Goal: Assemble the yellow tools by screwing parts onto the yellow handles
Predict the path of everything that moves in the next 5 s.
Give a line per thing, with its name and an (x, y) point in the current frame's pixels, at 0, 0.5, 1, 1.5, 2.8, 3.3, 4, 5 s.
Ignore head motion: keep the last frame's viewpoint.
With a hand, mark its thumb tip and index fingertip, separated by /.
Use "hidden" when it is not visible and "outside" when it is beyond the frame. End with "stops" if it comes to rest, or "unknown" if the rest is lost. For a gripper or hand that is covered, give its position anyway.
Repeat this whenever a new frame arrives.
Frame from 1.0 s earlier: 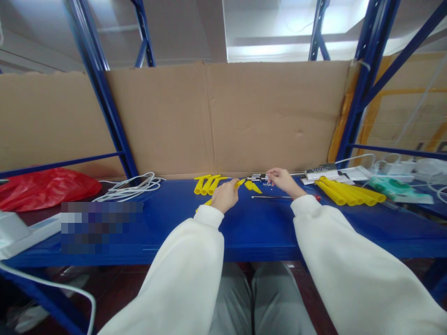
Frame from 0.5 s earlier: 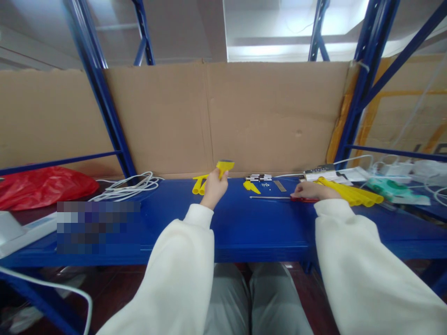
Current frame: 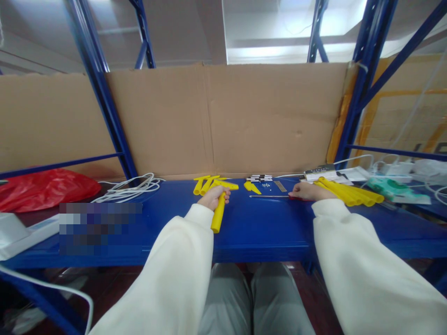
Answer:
red-handled screwdriver: (284, 197) (283, 196) (272, 193) (272, 192) (272, 197) stops
left hand: (230, 190)/(228, 186) (232, 195)/(233, 192) (234, 195)/(233, 193) (236, 195)/(235, 194) (235, 195)/(234, 193) (235, 196)/(234, 195) (236, 195)/(236, 195) (242, 193)/(240, 191)
right hand: (286, 194)/(294, 199) (284, 199)/(289, 198) (275, 193)/(276, 192) (276, 192)/(276, 191) (272, 190)/(270, 193) (271, 189)/(268, 191) (268, 188)/(265, 192) (247, 183)/(248, 186)

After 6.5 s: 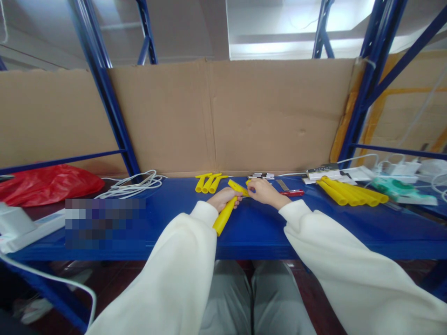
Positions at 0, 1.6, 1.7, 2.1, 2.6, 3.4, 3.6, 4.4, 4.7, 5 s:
red-handled screwdriver: (281, 195) (281, 195) (281, 195) (281, 195) (275, 194) (274, 191) (274, 190) (274, 191) (272, 188) (270, 185)
right hand: (249, 190)/(248, 193) (246, 187)/(247, 181) (245, 188)/(246, 182) (244, 188)/(246, 184) (277, 193)/(281, 193) (277, 194)/(279, 193) (278, 194)/(278, 193) (279, 193)/(278, 192) (279, 188)/(276, 188) (279, 182)/(275, 182)

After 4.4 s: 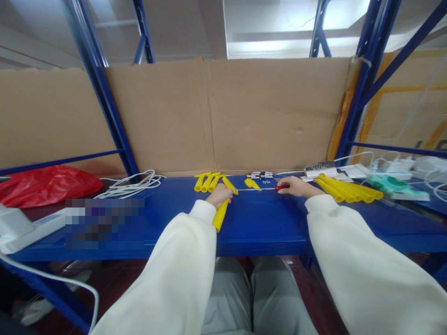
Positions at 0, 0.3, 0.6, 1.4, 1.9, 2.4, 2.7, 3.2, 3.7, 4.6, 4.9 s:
left hand: (235, 193)/(234, 191) (231, 193)/(233, 192) stops
right hand: (277, 191)/(276, 190) (277, 187)/(275, 187) (277, 180)/(273, 181) (272, 188)/(271, 187) (271, 190)/(272, 191) (270, 190)/(272, 190) (272, 192)/(273, 190) (270, 194)/(273, 194) (270, 196)/(272, 193) (273, 194)/(276, 194) (274, 187)/(273, 187)

